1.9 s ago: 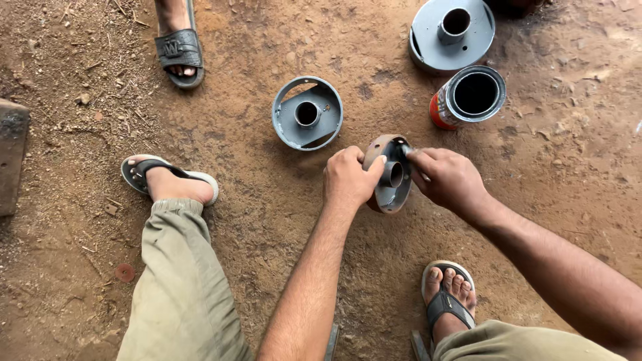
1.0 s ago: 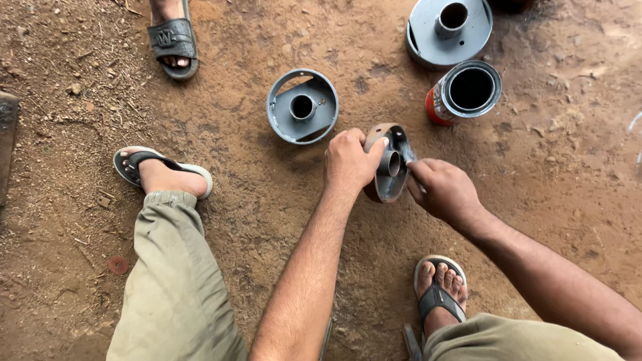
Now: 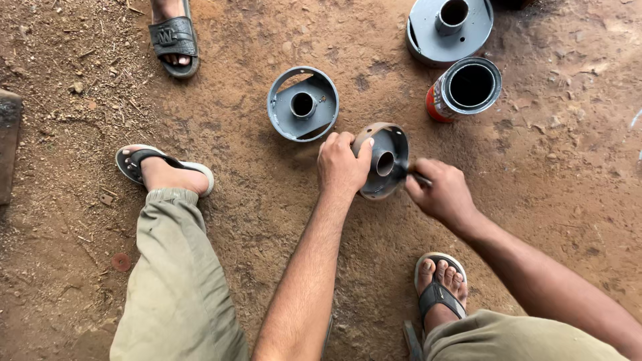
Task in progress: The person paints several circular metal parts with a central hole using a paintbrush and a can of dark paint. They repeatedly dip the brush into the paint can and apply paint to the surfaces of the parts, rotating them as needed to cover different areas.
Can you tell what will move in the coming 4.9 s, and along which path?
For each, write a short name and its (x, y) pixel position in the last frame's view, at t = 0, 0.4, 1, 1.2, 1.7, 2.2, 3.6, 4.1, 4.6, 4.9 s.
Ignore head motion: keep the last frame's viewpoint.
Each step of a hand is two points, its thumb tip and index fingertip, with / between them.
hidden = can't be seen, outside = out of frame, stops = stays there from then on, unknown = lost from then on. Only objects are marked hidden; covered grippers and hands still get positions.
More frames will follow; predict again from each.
round grey metal part with central tube: (381, 161) (382, 162) (383, 168) (381, 167) (361, 165) (359, 165) (351, 170) (351, 170) (354, 165) (359, 177)
black-handled paintbrush: (413, 174) (413, 178) (405, 193) (414, 180) (479, 77) (512, 72) (530, 72) (548, 75) (555, 86) (476, 156)
left hand: (371, 142)/(355, 144) (374, 141)/(357, 143) (374, 159)/(358, 151) (367, 159)/(353, 151) (335, 166)/(326, 162) (337, 181)/(323, 171) (338, 200)/(338, 199) (337, 200)/(340, 199) (324, 190)/(324, 187) (329, 185)/(328, 177)
right hand: (408, 177)/(410, 164) (412, 176)/(413, 166) (396, 192)/(401, 189) (413, 181)/(416, 177) (475, 85)/(473, 78) (519, 69)/(516, 64) (538, 63)/(538, 61) (553, 65)/(552, 63) (567, 91)/(563, 83) (491, 154)/(484, 149)

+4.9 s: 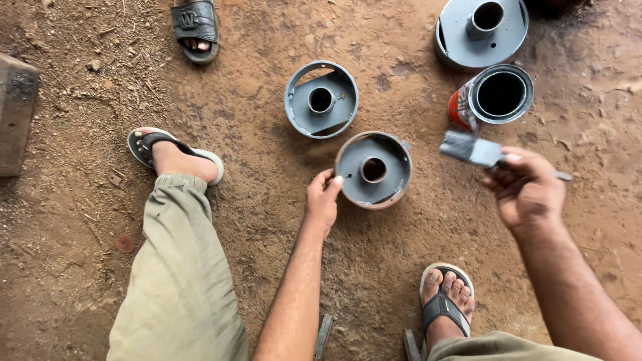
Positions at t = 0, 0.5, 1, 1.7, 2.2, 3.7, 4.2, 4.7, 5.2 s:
round grey metal part with central tube: (373, 170) (393, 165) (402, 161) (402, 146) (399, 142) (378, 153) (374, 152) (371, 151) (367, 151)
black-handled paintbrush: (500, 156) (428, 192) (432, 190) (434, 143) (428, 139) (391, 150) (389, 153) (385, 143) (381, 144)
left hand: (342, 176)/(341, 169) (369, 177)/(360, 160) (382, 179)/(372, 158) (385, 135)/(375, 131) (388, 117)/(375, 119) (345, 178)/(347, 168) (352, 195)/(348, 184) (349, 193)/(345, 179) (351, 196)/(347, 185)
right hand: (516, 155)/(509, 150) (433, 188)/(432, 182) (432, 191)/(428, 186) (431, 158)/(430, 145) (425, 160)/(421, 143) (389, 152)/(388, 145) (382, 155)/(379, 146) (382, 151)/(380, 140) (379, 151)/(376, 141)

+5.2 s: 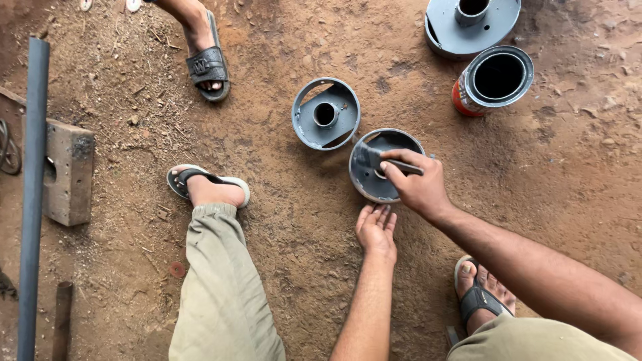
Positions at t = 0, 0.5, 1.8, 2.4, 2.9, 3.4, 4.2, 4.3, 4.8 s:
black-handled paintbrush: (387, 162) (388, 166) (372, 167) (381, 165) (375, 171) (380, 169) (372, 174) (367, 188) (370, 181)
left hand: (377, 213)/(373, 202) (378, 211)/(372, 198) (367, 211)/(359, 195) (364, 209)/(353, 193) (369, 212)/(361, 196) (364, 211)/(354, 194) (369, 215)/(362, 200) (369, 214)/(362, 201) (375, 213)/(363, 200)
right hand: (385, 170)/(383, 160) (384, 169)/(382, 162) (372, 174)/(369, 163) (379, 174)/(376, 165) (372, 178)/(368, 169) (375, 177)/(371, 167) (371, 184)/(368, 174) (368, 188)/(364, 177) (368, 181)/(365, 173)

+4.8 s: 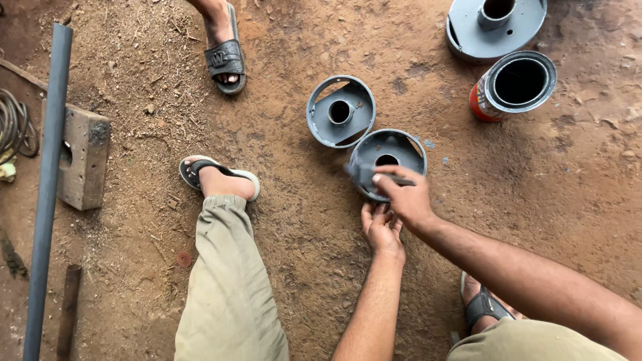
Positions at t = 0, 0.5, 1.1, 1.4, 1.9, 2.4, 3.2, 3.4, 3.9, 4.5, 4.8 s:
round grey metal part with central tube: (387, 165) (387, 169) (385, 170) (385, 168) (381, 173) stops
black-handled paintbrush: (380, 178) (388, 168) (383, 167) (376, 176) (377, 178) (369, 182) (377, 172) (366, 177) (379, 175) (377, 191) (384, 186)
left hand: (384, 211)/(371, 198) (386, 216)/(369, 201) (382, 217)/(366, 201) (380, 217)/(371, 201) (392, 217)/(391, 205) (383, 220)/(377, 207) (383, 222)/(374, 208) (381, 221)/(374, 208) (383, 223)/(375, 210) stops
right hand: (378, 178)/(376, 170) (379, 175)/(376, 166) (380, 173)/(378, 163) (376, 181)/(374, 171) (377, 183)/(373, 174) (369, 184)/(367, 175) (371, 178)/(367, 170) (364, 184)/(362, 174) (377, 180)/(373, 171) (380, 194)/(375, 190) (384, 188)/(378, 185)

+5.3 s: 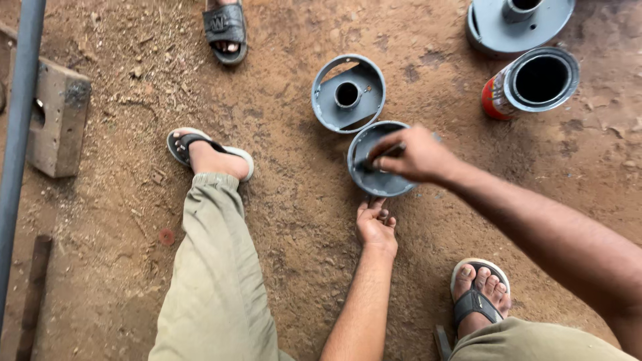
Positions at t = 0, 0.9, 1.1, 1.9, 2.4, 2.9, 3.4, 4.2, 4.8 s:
round grey metal part with central tube: (385, 159) (393, 159) (393, 158) (398, 146) (401, 147) (407, 152) (407, 152) (419, 154) (413, 161)
black-handled paintbrush: (381, 157) (403, 180) (400, 205) (413, 172) (416, 173) (409, 167) (412, 139) (410, 120) (447, 132)
left hand: (378, 209)/(368, 196) (371, 200)/(360, 187) (373, 201)/(363, 188) (407, 197)/(401, 180) (406, 193)/(406, 181) (392, 188)/(389, 175) (390, 170)/(388, 165) (400, 175)/(394, 176) (393, 189)/(393, 188)
right hand: (382, 166)/(373, 160) (410, 184)/(413, 184) (409, 211)/(397, 200) (420, 185)/(411, 170) (424, 188)/(412, 171) (412, 190)/(407, 172) (406, 143)/(406, 136) (408, 126)/(403, 122) (450, 131)/(444, 124)

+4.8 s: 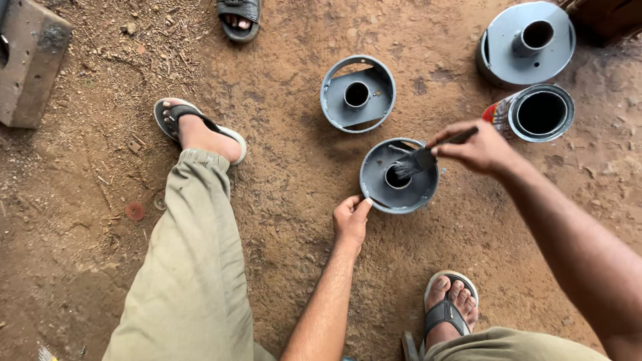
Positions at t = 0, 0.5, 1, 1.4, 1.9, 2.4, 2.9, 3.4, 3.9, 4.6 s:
black-handled paintbrush: (433, 152) (451, 180) (464, 183) (461, 199) (473, 208) (450, 159) (462, 169) (452, 173) (386, 166) (450, 201)
left hand: (370, 199)/(369, 198) (387, 214)/(383, 220) (398, 219)/(394, 227) (400, 217)/(396, 224) (399, 216)/(395, 224) (388, 211)/(386, 219) (368, 195)/(368, 195) (378, 205)/(379, 210) (365, 205)/(366, 193) (347, 200)/(342, 191)
right hand: (437, 153)/(431, 145) (445, 182)/(443, 174) (459, 197)/(461, 187) (461, 210)/(463, 198) (465, 221)/(467, 209) (440, 172)/(441, 162) (457, 184)/(458, 173) (446, 183)/(446, 173) (382, 178)/(378, 167) (452, 203)/(448, 191)

